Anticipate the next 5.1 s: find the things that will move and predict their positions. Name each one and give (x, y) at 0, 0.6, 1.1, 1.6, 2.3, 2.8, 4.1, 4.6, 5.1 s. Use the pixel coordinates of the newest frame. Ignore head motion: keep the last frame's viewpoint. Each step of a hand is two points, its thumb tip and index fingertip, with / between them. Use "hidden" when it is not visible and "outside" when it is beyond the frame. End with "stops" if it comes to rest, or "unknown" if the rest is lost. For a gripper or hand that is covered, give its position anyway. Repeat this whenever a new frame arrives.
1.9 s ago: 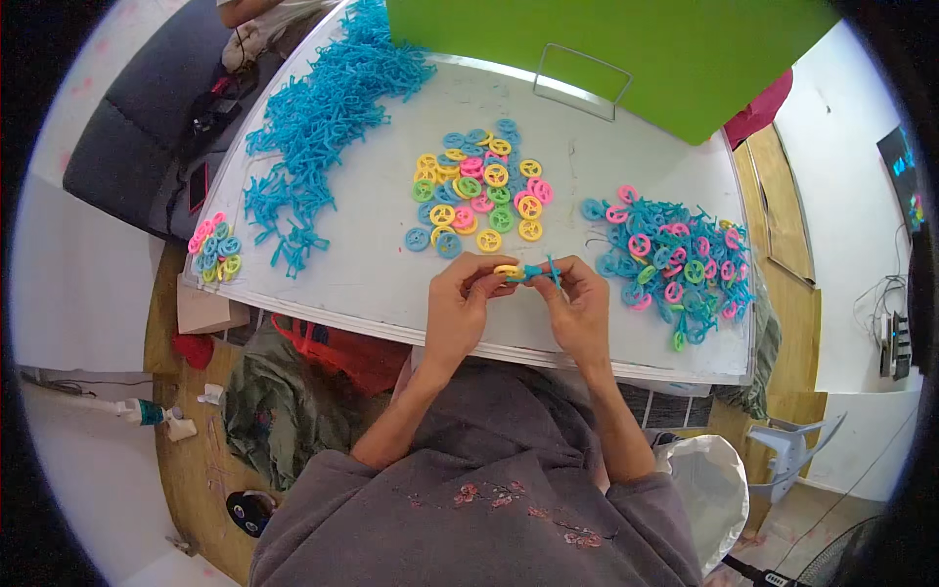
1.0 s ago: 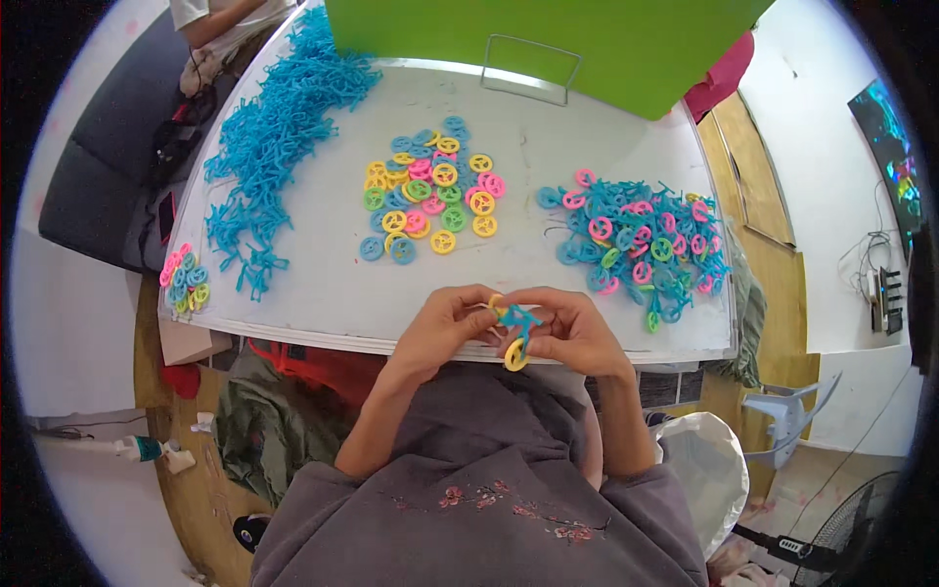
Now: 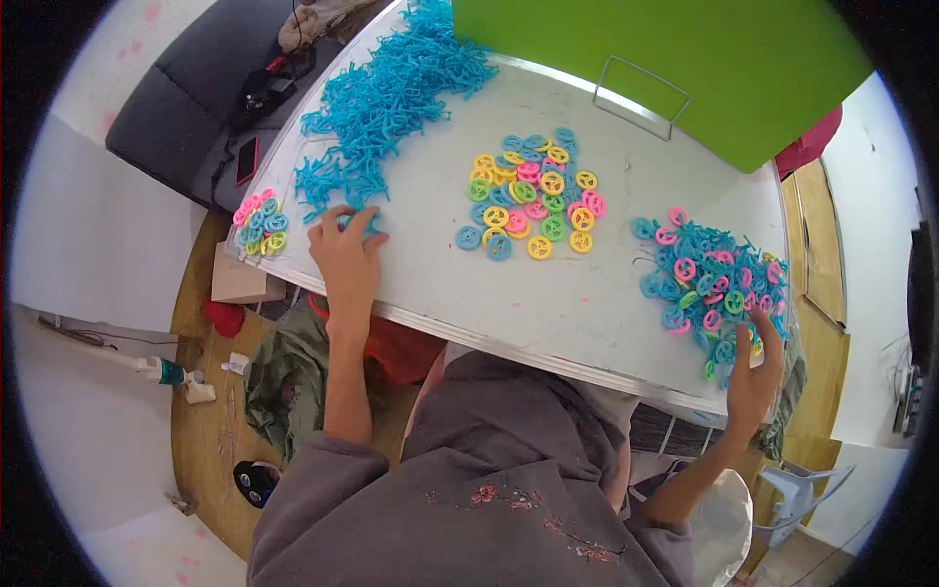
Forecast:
blue plastic bicycle frame: (357, 225) (567, 282) (581, 279) (581, 310) (585, 288) (586, 286) (606, 294) (584, 302) (578, 302)
blue plastic wheel: (499, 248) (499, 248) (503, 241) (546, 291) (561, 287) (561, 284) (603, 320) hidden hidden
blue plastic wheel: (468, 238) (468, 238) (468, 238) (468, 238) (468, 238) (468, 238) (471, 239) (552, 284) (548, 291)
left hand: (371, 235)/(363, 207) (541, 287)/(554, 261) (508, 248)/(503, 227) (549, 294)/(542, 282) (543, 281)/(556, 274) (544, 280)/(555, 272) (461, 245)/(455, 227) (544, 290)/(545, 275) (542, 295)/(554, 279)
right hand: (745, 327)/(759, 311) (554, 291)/(560, 265) (567, 285)/(573, 272) (571, 315)/(570, 298) (571, 297)/(568, 291) (574, 289)/(576, 287) (610, 285)/(604, 260) (567, 304)/(571, 292) (562, 305)/(565, 294)

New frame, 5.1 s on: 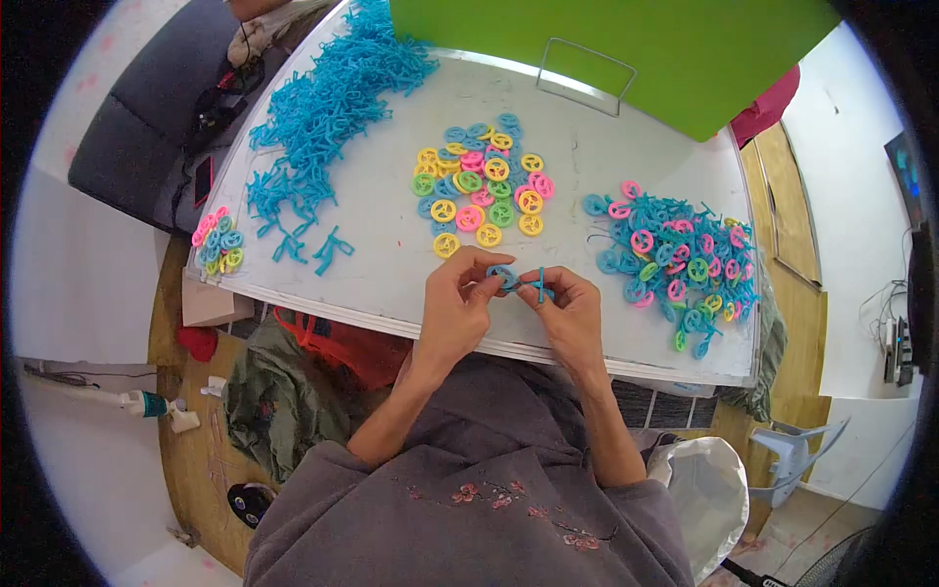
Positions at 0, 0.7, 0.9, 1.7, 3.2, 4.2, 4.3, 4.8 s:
blue plastic bicycle frame: (332, 248) (332, 248) (332, 248) (332, 248) (335, 251) (540, 278) (534, 284) (528, 286)
yellow plastic wheel: (446, 245) (446, 245) (446, 245) (446, 245) (446, 245) (481, 265) (499, 272) (495, 272)
left hand: (496, 283)/(506, 265) (500, 276)/(506, 256) (500, 273)/(503, 255) (504, 270)/(506, 256) (336, 262)/(332, 245) (476, 262)/(470, 248) (488, 263)/(491, 260) (498, 273)/(496, 265)
right hand: (518, 291)/(520, 280) (529, 283)/(532, 266) (523, 283)/(528, 268) (526, 281)/(530, 269) (729, 248)/(741, 232) (543, 274)/(537, 271) (537, 280)/(532, 275) (521, 293)/(528, 268)

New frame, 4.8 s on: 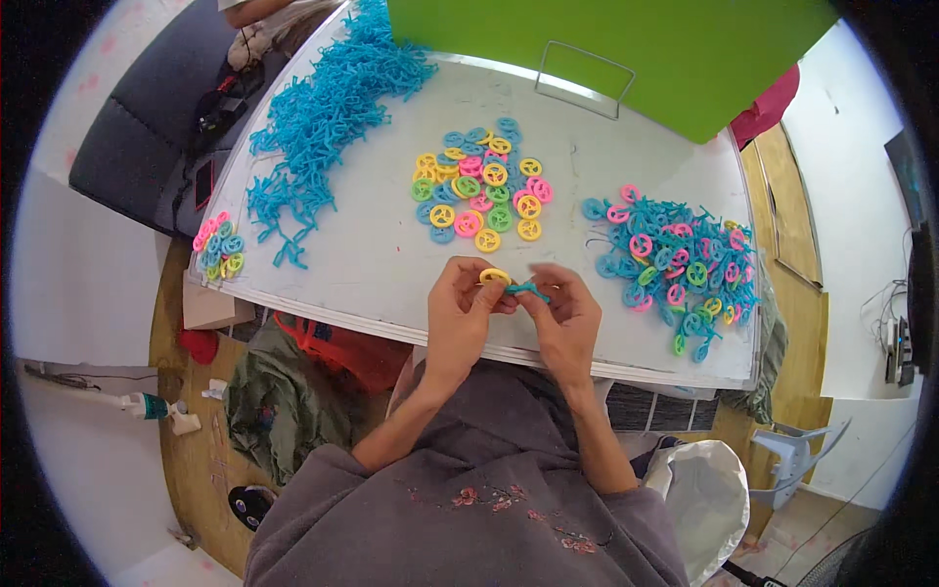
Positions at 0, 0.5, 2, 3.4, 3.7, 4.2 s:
blue plastic bicycle frame: (527, 291) (538, 289) (536, 287) (527, 320) (666, 268) (575, 255)
yellow plastic wheel: (494, 277) (487, 268) (510, 278) (522, 294) (676, 256) (583, 273)
left hand: (497, 278)/(495, 270) (488, 268)/(491, 263) (511, 279)/(506, 262) (498, 277)/(499, 260) (359, 244)/(353, 226) (489, 248)/(495, 230)
right hand: (520, 298)/(527, 273) (531, 297)/(534, 278) (525, 288)/(532, 271) (543, 312)/(539, 291) (678, 268)/(680, 257) (586, 259)/(587, 239)

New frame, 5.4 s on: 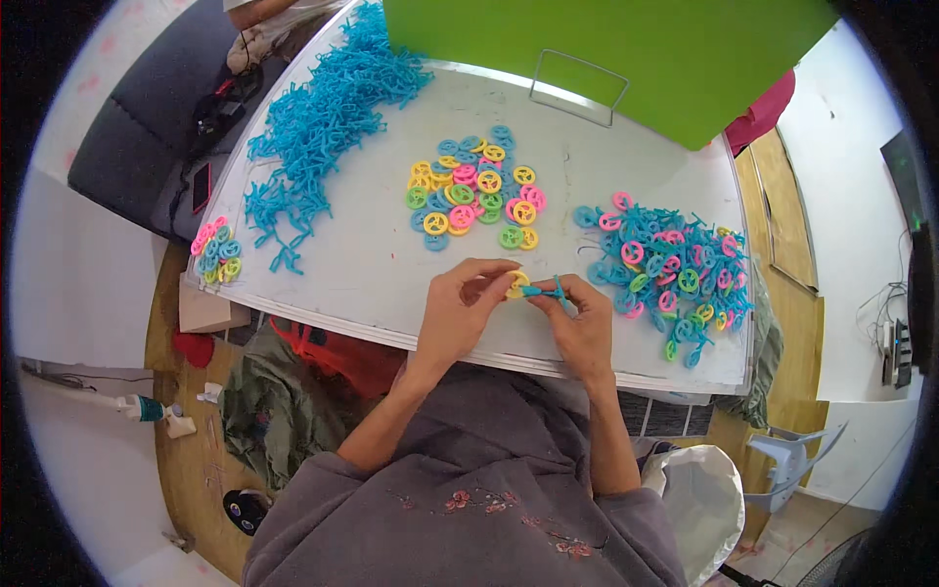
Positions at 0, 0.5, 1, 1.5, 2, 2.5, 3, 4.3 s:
blue plastic bicycle frame: (288, 255) (288, 255) (288, 255) (288, 255) (288, 255) (288, 255) hidden (518, 298)
left hand: (507, 278)/(513, 264) (513, 285)/(522, 274) (505, 289)/(515, 282) (504, 285)/(517, 276) (507, 285)/(517, 275) (514, 300)/(516, 284) (335, 261)/(315, 240) (431, 247)/(426, 228)
right hand: (537, 297)/(539, 286) (542, 306)/(543, 296) (538, 309)/(539, 299) (539, 293)/(532, 294) (541, 290)/(533, 290) (537, 298)/(540, 291) (711, 259)/(712, 255) (508, 306)/(515, 295)

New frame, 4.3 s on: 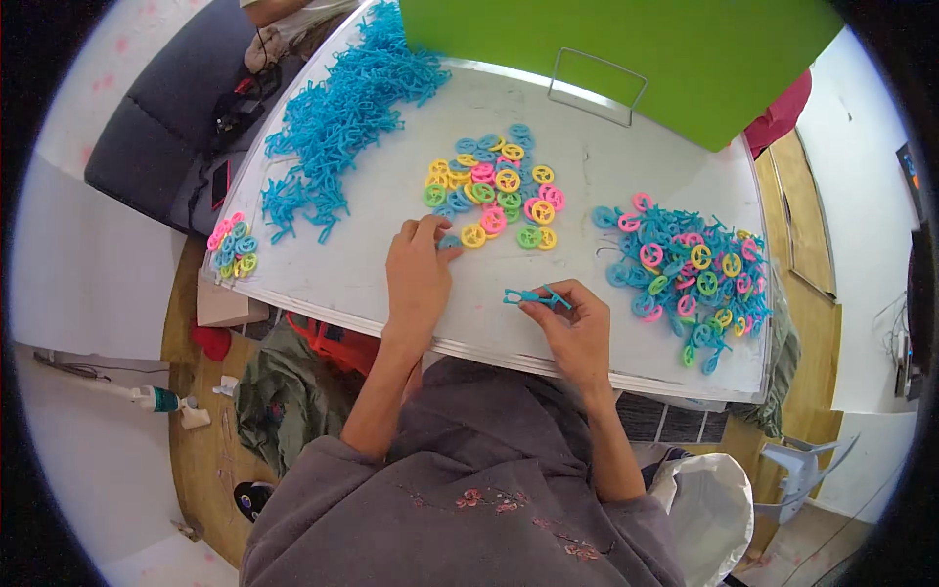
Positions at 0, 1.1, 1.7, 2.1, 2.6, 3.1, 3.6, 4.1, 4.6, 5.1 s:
blue plastic bicycle frame: (537, 298) (547, 298) (551, 286) (538, 280) (570, 276) (550, 284) (548, 297) stops
blue plastic wheel: (449, 242) (521, 296) (525, 290) (510, 289) (561, 312) (548, 309) (542, 321) (539, 327) stops
blue plastic wheel: (442, 216) (442, 216) (442, 216) (442, 216) (444, 217) (491, 266) (515, 294) (519, 296) stops
left hand: (449, 244)/(445, 225) (505, 293)/(516, 283) (505, 284)/(519, 274) (507, 292)/(509, 274) (456, 237)/(449, 212) (476, 265)/(483, 245) (508, 288)/(515, 274) stops
right hand: (526, 306)/(534, 295) (535, 305)/(537, 298) (539, 288)/(534, 287) (539, 284)/(547, 264) (565, 273)/(560, 265) (544, 285)/(545, 272) (537, 299)/(538, 287) (534, 308)/(535, 296) (532, 304)/(536, 292) (531, 301)/(532, 288)

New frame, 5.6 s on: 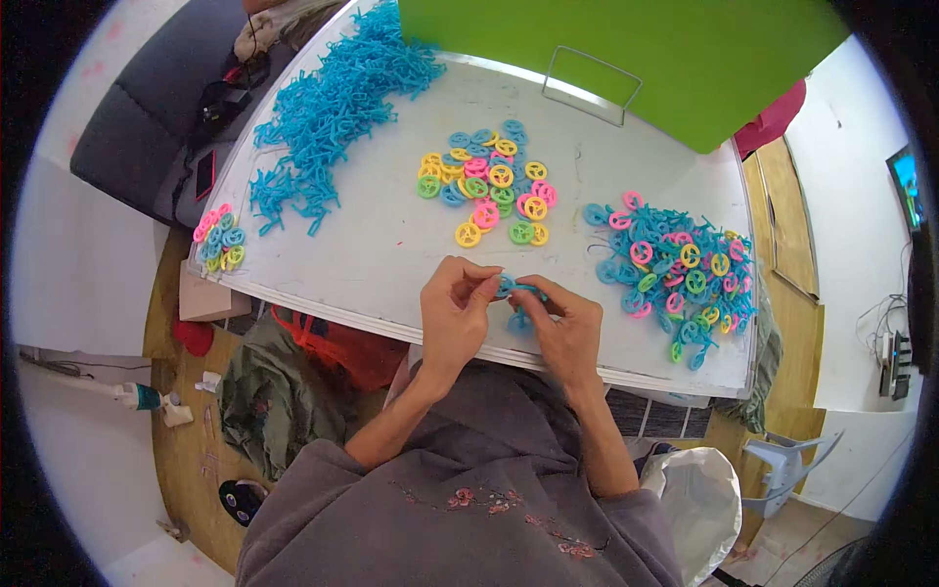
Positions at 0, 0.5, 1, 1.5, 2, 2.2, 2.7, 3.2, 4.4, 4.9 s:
blue plastic bicycle frame: (527, 292) (526, 293) (525, 290) (528, 286) (525, 288) (532, 290) (651, 269) hidden hidden hidden
blue plastic bicycle frame: hidden hidden hidden hidden hidden hidden hidden (306, 228) (532, 278) (544, 306)
yellow plastic wheel: (468, 235) (468, 235) (468, 235) (468, 235) (468, 235) (468, 235) (468, 235) (468, 235) (493, 271) (508, 287)
left hand: (493, 279)/(491, 275) (498, 279)/(497, 275) (497, 274)/(499, 274) (495, 273)/(503, 266) (491, 279)/(499, 269) (495, 281)/(506, 269) (451, 260)/(443, 235) (314, 244)/(305, 225) (484, 268)/(491, 259) (509, 282)/(513, 284)
right hand: (520, 297)/(521, 279) (522, 300)/(524, 283) (514, 292)/(517, 284) (516, 288)/(516, 285) (521, 290)/(522, 278) (527, 292)/(527, 276) (663, 278)/(668, 259) (731, 251)/(748, 232) (535, 281)/(532, 273) (537, 303)/(535, 296)

